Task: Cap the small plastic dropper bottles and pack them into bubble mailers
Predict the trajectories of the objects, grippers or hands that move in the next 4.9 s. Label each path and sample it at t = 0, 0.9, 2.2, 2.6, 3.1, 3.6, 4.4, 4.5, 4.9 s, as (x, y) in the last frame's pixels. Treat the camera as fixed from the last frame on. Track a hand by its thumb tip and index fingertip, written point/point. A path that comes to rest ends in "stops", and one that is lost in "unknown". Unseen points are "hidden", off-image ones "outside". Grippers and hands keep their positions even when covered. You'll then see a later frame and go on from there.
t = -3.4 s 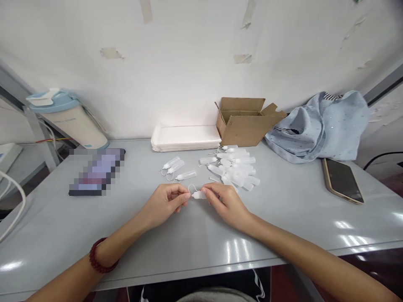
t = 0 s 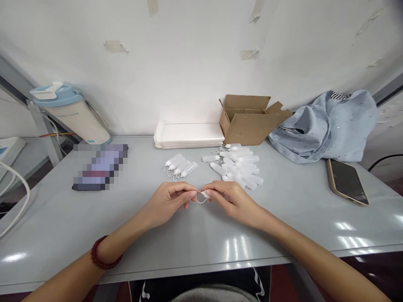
small translucent dropper bottle: (208, 195) (205, 203) (206, 195) (206, 194) (206, 196) (205, 195) (179, 157) (181, 161) (181, 161)
left hand: (197, 192)/(200, 199) (198, 204)/(196, 216) (197, 195)/(197, 200) (196, 194)/(196, 199) (200, 197)/(200, 203) (196, 195)/(196, 201) (171, 164)/(170, 170) (172, 166)/(172, 170) (171, 164)/(170, 167)
right hand: (208, 191)/(199, 198) (205, 202)/(198, 200) (206, 193)/(201, 189) (206, 193)/(203, 189) (205, 195)/(201, 191) (205, 195)/(201, 191) (218, 174)/(213, 170) (219, 174)/(215, 170) (220, 174)/(214, 174)

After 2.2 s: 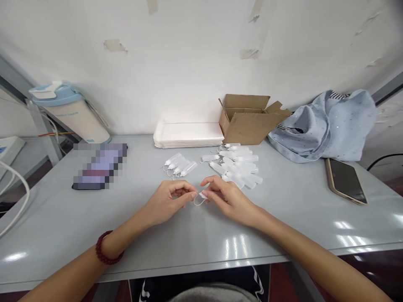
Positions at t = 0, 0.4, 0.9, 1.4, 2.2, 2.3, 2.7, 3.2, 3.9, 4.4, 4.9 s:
small translucent dropper bottle: (205, 194) (206, 193) (206, 195) (204, 194) (179, 157) (181, 160) stops
small translucent dropper bottle: (217, 168) (217, 168) (217, 168) (217, 168) (217, 168) (217, 168) (216, 167) (211, 174) (207, 177) (206, 179) (208, 184)
left hand: (197, 194)/(197, 199) (196, 193)/(196, 198) (199, 196)/(199, 202) (196, 194)/(195, 200) (171, 163)/(170, 170) (171, 165)/(171, 169) (171, 164)/(170, 166) (186, 176)/(190, 175) (188, 180)/(189, 191) (191, 185)/(193, 195) (194, 191)/(197, 198)
right hand: (205, 192)/(201, 188) (206, 192)/(202, 188) (205, 194)/(201, 190) (204, 194)/(201, 190) (218, 173)/(212, 169) (218, 173)/(214, 169) (220, 174)/(213, 174) (215, 175)/(210, 170) (213, 177)/(208, 175) (213, 177)/(207, 177) (211, 181)/(207, 185)

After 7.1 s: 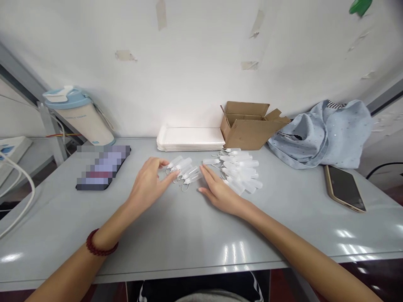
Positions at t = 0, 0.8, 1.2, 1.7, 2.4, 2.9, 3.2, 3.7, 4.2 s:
small translucent dropper bottle: (190, 172) (186, 181) (185, 180) (183, 180) (182, 179) (182, 179) (183, 179) hidden hidden
small translucent dropper bottle: (194, 178) (186, 189) (185, 189) (182, 187) (179, 185) (179, 186) (179, 186) hidden hidden
small translucent dropper bottle: hidden (232, 188) (232, 188) (232, 188) (231, 188) (230, 187) (230, 187) (219, 192) (220, 196)
small translucent dropper bottle: (175, 162) (182, 162) (185, 162) (184, 161) stops
left hand: (178, 172)/(170, 167) (182, 168)/(186, 162) (188, 196)/(190, 164) (186, 193)/(190, 166) (184, 193)/(188, 161) (182, 196)/(185, 162) (187, 189)/(188, 164) (194, 197)/(203, 191) (195, 188)/(198, 178)
right hand: (201, 188)/(198, 166) (197, 191)/(188, 183) (196, 193)/(192, 183) (194, 195)/(191, 179) (195, 199)/(193, 166) (216, 175)/(210, 172) (230, 184)/(233, 188) (221, 195)/(225, 198) (218, 192)/(226, 202)

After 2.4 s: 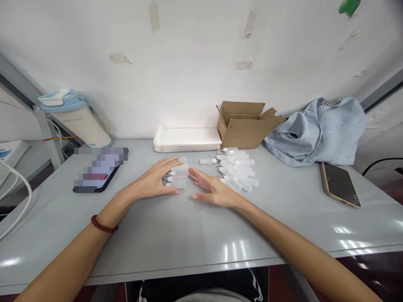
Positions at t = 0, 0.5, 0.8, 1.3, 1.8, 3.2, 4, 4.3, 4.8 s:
small translucent dropper bottle: (227, 186) (227, 186) (226, 185) (216, 191) (215, 195) (208, 195) (207, 195) (206, 197) (207, 199)
left hand: (180, 193)/(184, 161) (179, 196)/(182, 162) (183, 189)/(184, 164) (191, 197)/(200, 191) (191, 188)/(194, 178) (191, 189)/(195, 197) (192, 190)/(195, 196) (193, 193)/(198, 197) (194, 194)/(199, 198)
right hand: (191, 198)/(189, 166) (212, 174)/(206, 171) (227, 182)/(229, 187) (217, 194)/(221, 197) (214, 191)/(222, 201) (208, 194)/(212, 203) (206, 194)/(209, 202) (205, 196)/(209, 204) (206, 198)/(208, 207)

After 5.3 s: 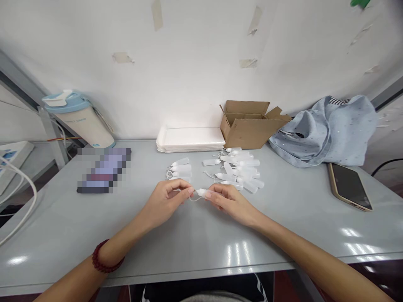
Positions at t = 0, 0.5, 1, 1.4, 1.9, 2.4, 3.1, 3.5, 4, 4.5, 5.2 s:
small translucent dropper bottle: (207, 194) (206, 194) (206, 194) (205, 193) (200, 186) (182, 175) stops
small translucent dropper bottle: (232, 185) (232, 185) (232, 185) (232, 185) hidden hidden (227, 192) (221, 187) (216, 189) (216, 191) (215, 198)
left hand: (194, 189)/(194, 198) (193, 189)/(191, 199) (192, 188)/(193, 198) (193, 189)/(193, 196) (185, 182)/(184, 189) (174, 172)/(171, 181) (173, 172)/(171, 181) (191, 189)/(192, 191) (194, 193)/(198, 193) (196, 197)/(197, 201) (198, 199)/(202, 203)
right hand: (205, 194)/(214, 205) (204, 197)/(216, 208) (204, 196)/(212, 206) (204, 196)/(210, 205) (209, 189)/(211, 197) (222, 181)/(222, 182) (228, 198)/(228, 194) (221, 189)/(213, 186) (217, 186)/(207, 193) (217, 187)/(213, 202) (216, 192)/(206, 201)

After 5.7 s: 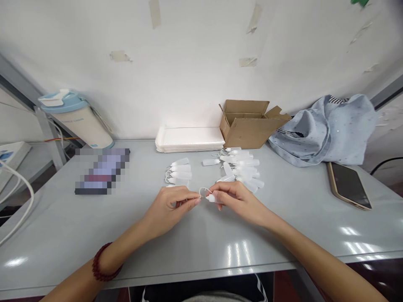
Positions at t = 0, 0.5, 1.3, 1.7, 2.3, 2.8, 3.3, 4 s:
small translucent dropper bottle: (215, 199) (215, 202) (216, 202) (212, 205) (211, 207) (212, 203) (209, 210) (190, 182)
left hand: (197, 200)/(201, 203) (199, 203)/(203, 208) (201, 208)/(204, 211) (202, 205)/(200, 214) (203, 206)/(201, 217) (196, 193)/(198, 207) (203, 208)/(198, 220) (176, 184)/(174, 191)
right hand: (215, 192)/(208, 202) (215, 198)/(207, 198) (215, 198)/(208, 190) (211, 201)/(205, 193) (213, 203)/(204, 193) (215, 197)/(206, 190) (212, 206)/(203, 198) (219, 181)/(216, 173)

